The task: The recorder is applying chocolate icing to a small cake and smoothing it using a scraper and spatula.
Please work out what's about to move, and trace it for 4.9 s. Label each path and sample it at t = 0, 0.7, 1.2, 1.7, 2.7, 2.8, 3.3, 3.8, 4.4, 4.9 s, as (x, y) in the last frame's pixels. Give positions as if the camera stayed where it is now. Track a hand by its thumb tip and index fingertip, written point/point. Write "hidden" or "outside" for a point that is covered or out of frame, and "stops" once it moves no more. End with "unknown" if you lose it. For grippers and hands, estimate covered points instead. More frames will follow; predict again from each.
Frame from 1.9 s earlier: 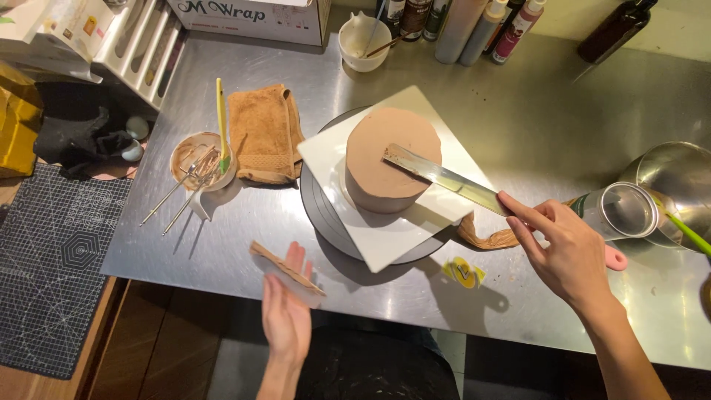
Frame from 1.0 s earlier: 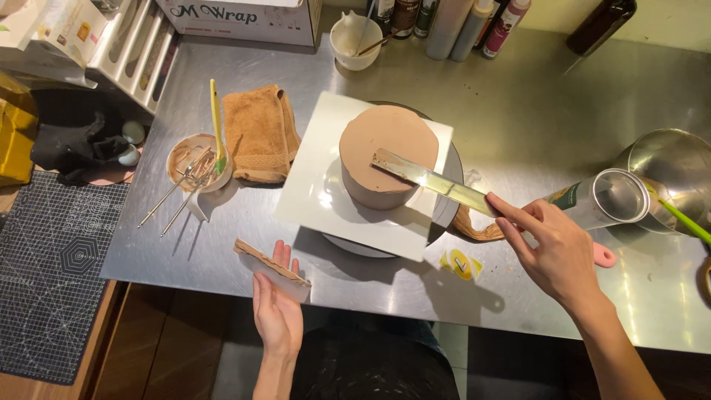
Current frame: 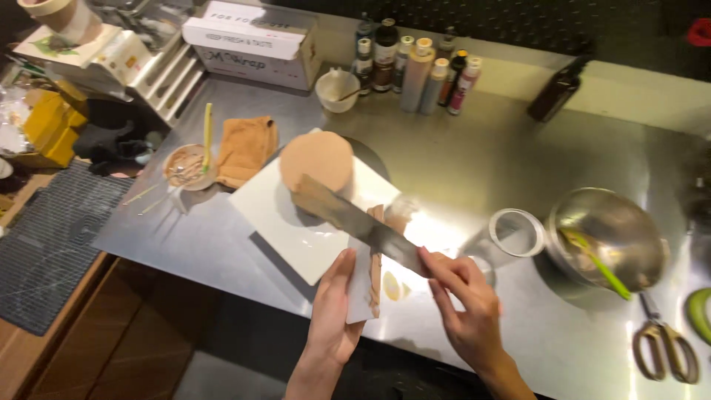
long metal icing spatula with pink handle: (402, 251) (644, 377) outside (695, 372) (655, 265) (658, 266) (604, 247) stops
white plastic icing scraper: (364, 267) (534, 272) (553, 345) (514, 331) (439, 294) (428, 282) (435, 225) (395, 170) (367, 190) (359, 197)
left hand: (348, 255)/(367, 252) (511, 261)/(508, 269) (531, 317)/(537, 321) (492, 307)/(506, 313) (420, 315)/(428, 302) (426, 310)/(430, 298) (369, 301)/(372, 285) (240, 230)/(258, 223) (226, 209)/(241, 203) (237, 240)/(252, 229)
right hand: (431, 281)/(424, 250) outside/(684, 376) outside outside (682, 278)/(691, 262) (624, 288)/(622, 274) (442, 244)/(444, 235) (401, 186)/(404, 189) (372, 207)/(376, 200) (361, 217)/(364, 207)

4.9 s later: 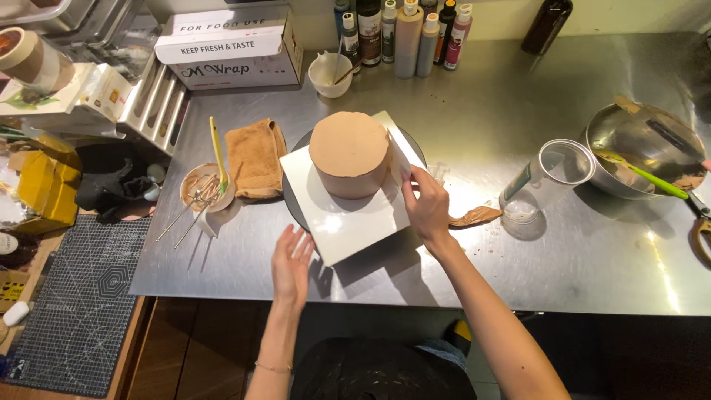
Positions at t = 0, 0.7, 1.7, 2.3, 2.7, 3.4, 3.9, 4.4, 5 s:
white plastic icing scraper: (399, 159) (391, 174) stops
white square cake board: (353, 187) (361, 171) (348, 164) (341, 171) (345, 180) (358, 178) (362, 169) (362, 165) (351, 162)
left hand: (286, 235)/(292, 225) (305, 235)/(301, 229) (343, 263)/(339, 243) (368, 273)/(357, 238) (307, 249)/(300, 224) (344, 272)/(334, 236) (360, 262)/(341, 236) (331, 247)/(310, 225) (345, 252)/(322, 231)
right hand: (405, 178)/(406, 168) (397, 186)/(396, 176) (395, 190)/(395, 180) stops

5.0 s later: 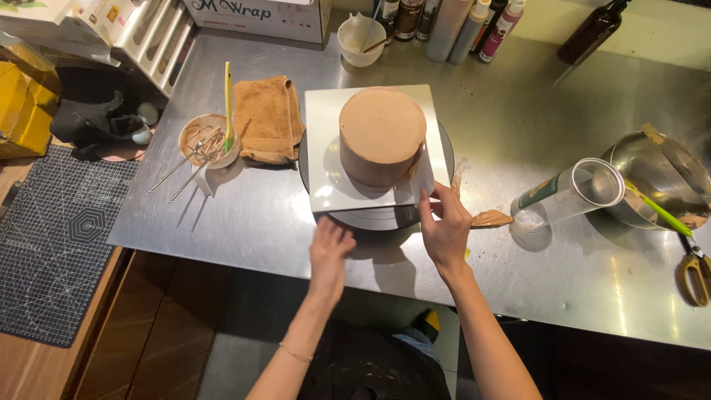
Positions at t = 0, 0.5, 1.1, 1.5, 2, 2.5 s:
white square cake board: (375, 148) (366, 152) (367, 163) (371, 169) (375, 167) (385, 170)
left hand: (352, 242)/(328, 215) (382, 264)/(369, 229) (379, 260)/(357, 226) (343, 251)/(329, 222) (374, 268)/(361, 232) (340, 246)/(325, 213)

